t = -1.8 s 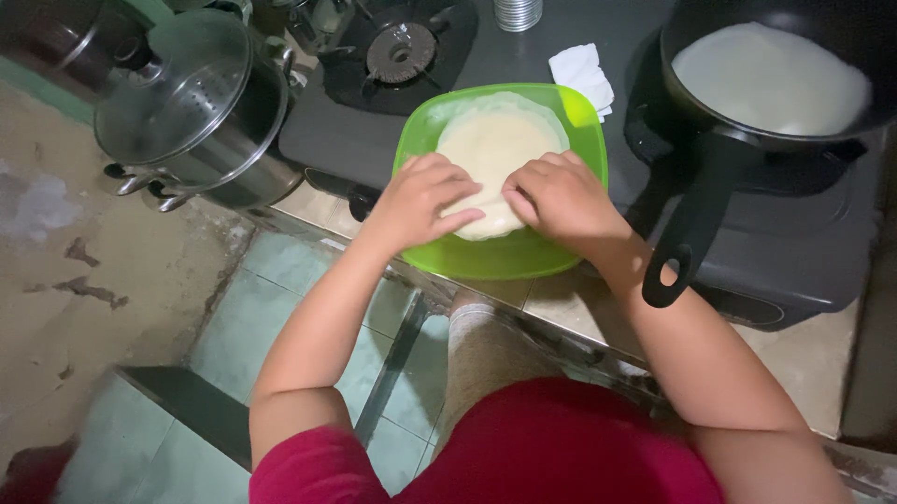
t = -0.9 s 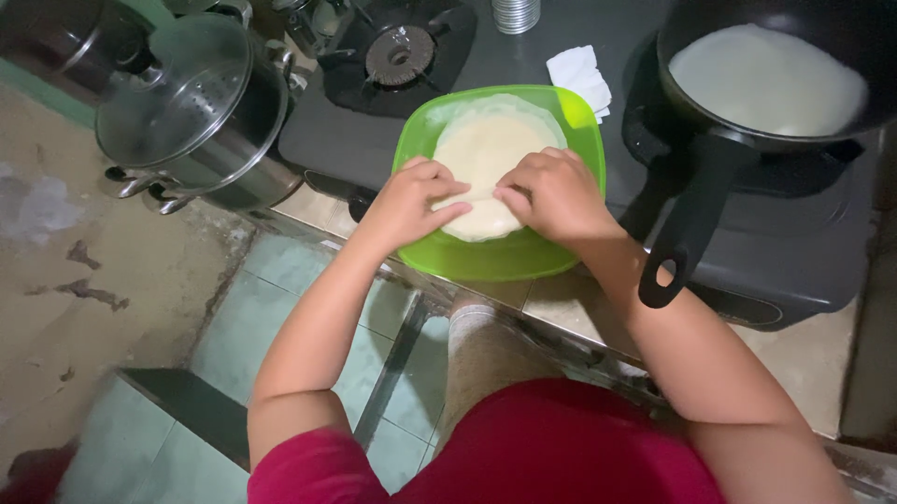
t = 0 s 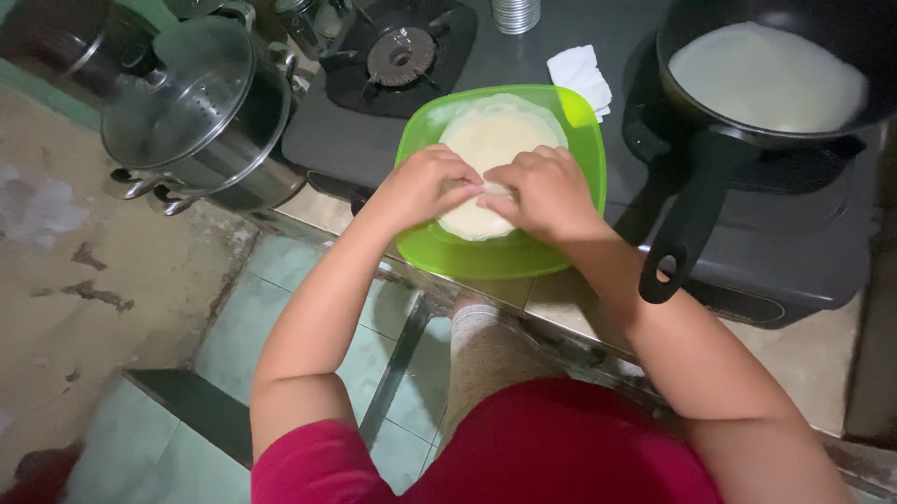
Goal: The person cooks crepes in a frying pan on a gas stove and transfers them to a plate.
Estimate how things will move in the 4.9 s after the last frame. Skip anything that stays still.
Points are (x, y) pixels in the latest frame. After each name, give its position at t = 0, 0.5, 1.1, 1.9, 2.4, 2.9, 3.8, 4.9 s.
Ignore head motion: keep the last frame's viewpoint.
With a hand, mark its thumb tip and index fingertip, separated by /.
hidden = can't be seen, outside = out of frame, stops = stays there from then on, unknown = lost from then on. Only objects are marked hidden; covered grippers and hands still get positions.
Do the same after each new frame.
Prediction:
thin pale crepe: (500, 143) (498, 141) (499, 140) (502, 137) (509, 138) (514, 137) (522, 124) (531, 39)
left hand: (477, 195)/(473, 185) (440, 195)/(440, 177) (439, 184)/(439, 177) (449, 147)/(449, 144) (472, 123)/(472, 115) (490, 106)/(490, 97) (507, 71)/(506, 62) outside
right hand: (483, 204)/(490, 181) (482, 189)/(492, 184) (480, 197)/(488, 185) (495, 170)/(505, 167) (511, 160)/(521, 159) (526, 147)/(528, 154) (554, 115)/(561, 115) (587, 3)/outside

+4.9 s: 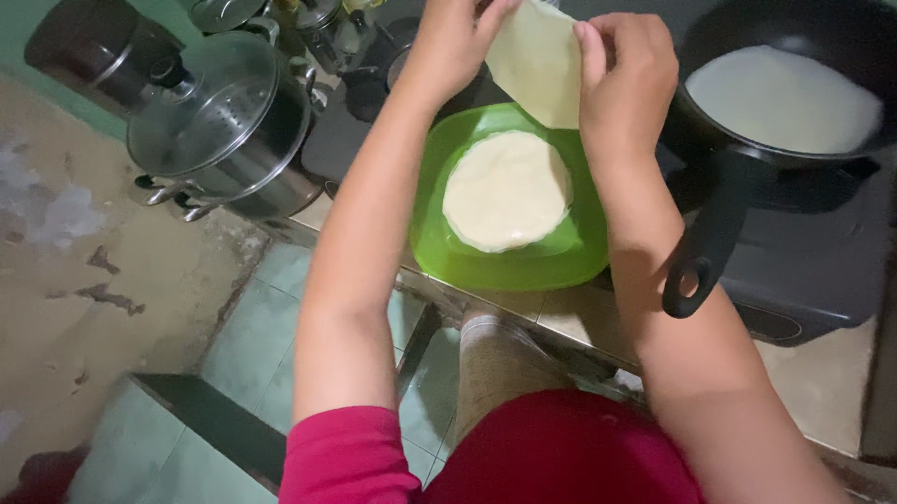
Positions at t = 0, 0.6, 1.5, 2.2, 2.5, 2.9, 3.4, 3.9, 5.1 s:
thin pale crepe: (538, 63) (491, 91) (494, 192) (502, 203) (503, 209) (504, 207) (503, 201) stops
left hand: outside (452, 55)/(447, 50) (466, 245)/(468, 234) (511, 167)/(530, 147) (531, 183)/(564, 190) (537, 189)/(549, 182) (525, 173)/(550, 163) (482, 151)/(482, 143) (473, 142)/(477, 133)
right hand: (590, 31)/(599, 28) (524, 51)/(536, 43) (530, 239)/(534, 229) (532, 251)/(524, 225) (537, 253)/(528, 239) (545, 241)/(544, 226) (552, 194)/(559, 188) (549, 179)/(557, 167) (510, 138)/(512, 136)

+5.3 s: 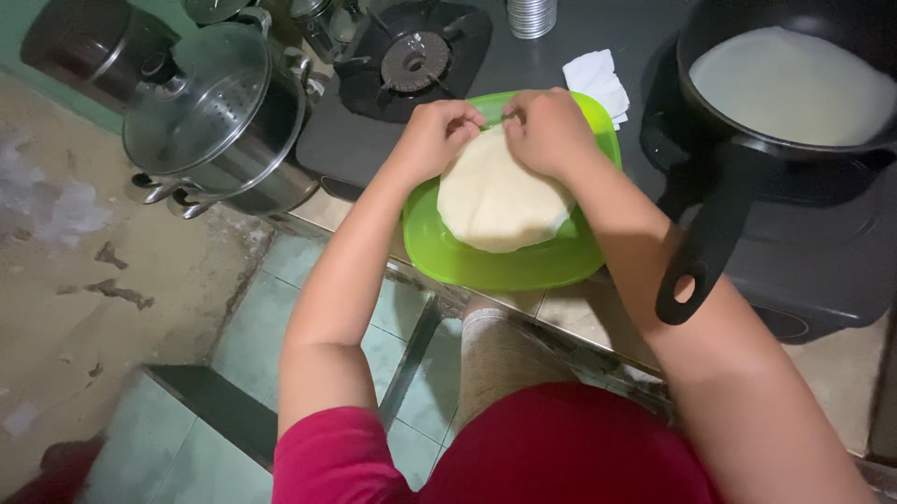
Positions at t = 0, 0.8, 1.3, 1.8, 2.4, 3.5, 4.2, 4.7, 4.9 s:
thin pale crepe: (502, 189) (502, 191) (501, 192) (501, 199) (505, 207) (511, 187) (515, 202) (504, 181) (503, 162)
left hand: (475, 130)/(478, 120) (479, 143)/(476, 135) (470, 153)/(469, 143) (456, 172)/(458, 168) (456, 183)/(457, 176) (461, 175)/(463, 165) (461, 185)/(465, 172) (454, 138)/(457, 127) (454, 130)/(456, 119)
right hand: (510, 125)/(510, 120) (505, 137)/(510, 124) (519, 145)/(526, 136) (523, 159)/(529, 148) (531, 162)/(532, 153) (547, 157)/(549, 146) (559, 160)/(560, 150) (556, 135)/(559, 125) (553, 129)/(555, 118)

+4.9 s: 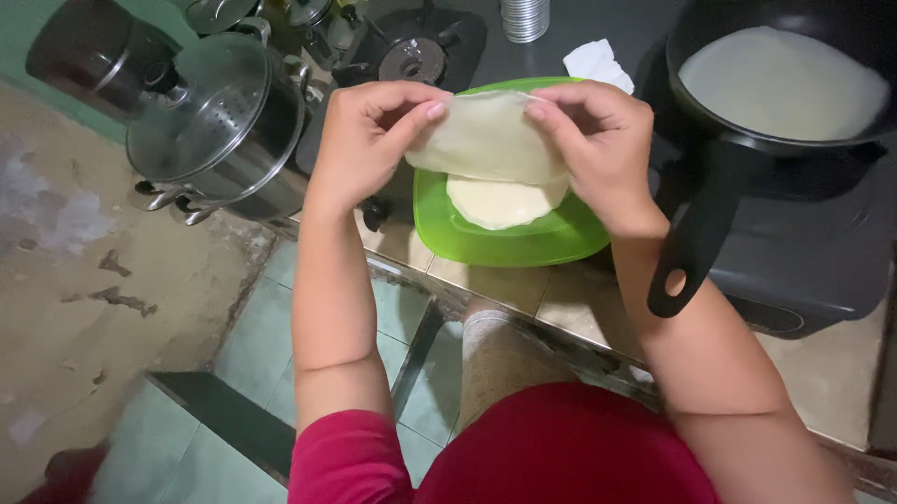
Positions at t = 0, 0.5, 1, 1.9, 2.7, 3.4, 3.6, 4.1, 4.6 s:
thin pale crepe: (488, 140) (502, 151) (488, 166) (483, 182) (497, 168) (509, 157) (511, 158) (511, 161) (498, 152)
left hand: (439, 108)/(442, 98) (461, 105)/(464, 104) (444, 119)/(448, 112) (436, 138)/(440, 127) (460, 120)/(463, 117) (483, 98)/(482, 99) (491, 101)/(489, 100) (491, 101)/(489, 97) (444, 123)/(447, 108)
right hand: (535, 107)/(537, 97) (540, 105)/(541, 101) (527, 130)/(527, 120) (531, 145)/(534, 134) (541, 128)/(542, 123) (540, 92)/(561, 114) (545, 94)/(566, 118) (564, 112)/(568, 103) (544, 139)/(541, 125)

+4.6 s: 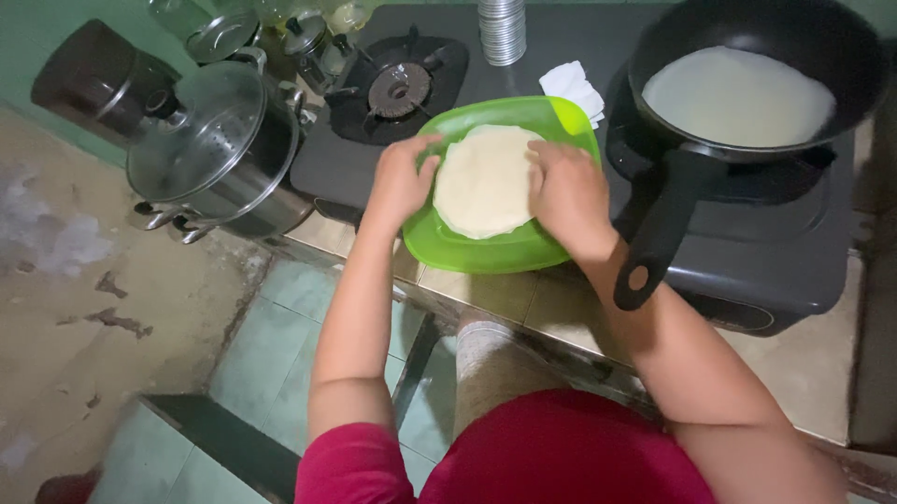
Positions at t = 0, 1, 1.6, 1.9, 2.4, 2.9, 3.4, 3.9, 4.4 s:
green plastic plate: (500, 185) (487, 184) (403, 115) (372, 79) (380, 80) (379, 71) stops
thin pale crepe: (489, 181) (482, 179) (398, 113) (368, 77) (378, 81) (377, 69) stops
left hand: (437, 153)/(439, 139) (410, 220)/(412, 221) (339, 183)/(359, 176) (324, 132)/(344, 129) (340, 124)/(353, 120) (339, 155)/(347, 152) outside (567, 34)/outside (597, 30)/(605, 10)
right hand: (534, 167)/(530, 154) (774, 172)/(758, 153) outside outside outside outside outside outside outside

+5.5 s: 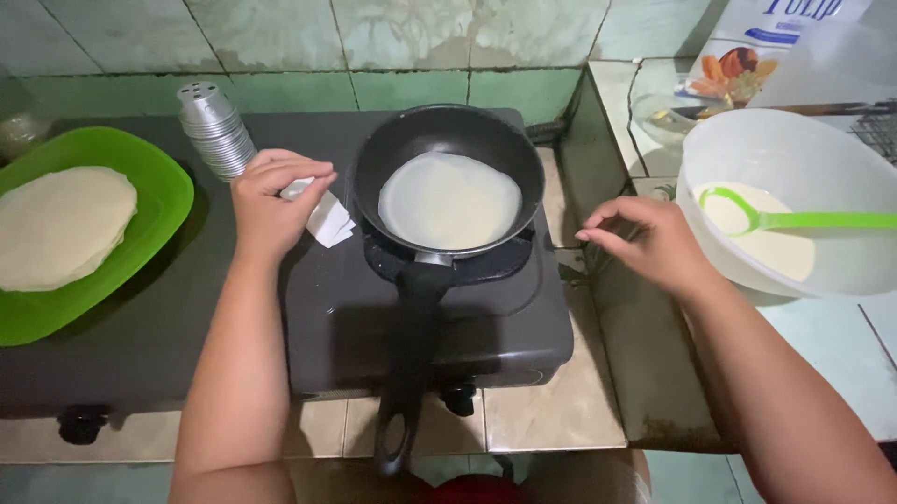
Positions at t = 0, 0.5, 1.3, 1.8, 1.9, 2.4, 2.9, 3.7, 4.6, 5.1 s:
left hand: (327, 176)/(325, 166) (327, 182)/(329, 170) (321, 176)/(320, 172) (313, 184)/(320, 166) (308, 184)/(321, 176) (301, 182)/(304, 185) (314, 183)/(312, 188) (301, 190)/(287, 187) (297, 189)/(281, 189) (293, 177)/(278, 181)
right hand: (588, 236)/(593, 221) (598, 229)/(583, 212) (597, 225)/(593, 201) (608, 221)/(605, 216) (607, 223)/(607, 221) (610, 224)/(614, 220) (612, 220)/(621, 219) (611, 228)/(620, 224) stops

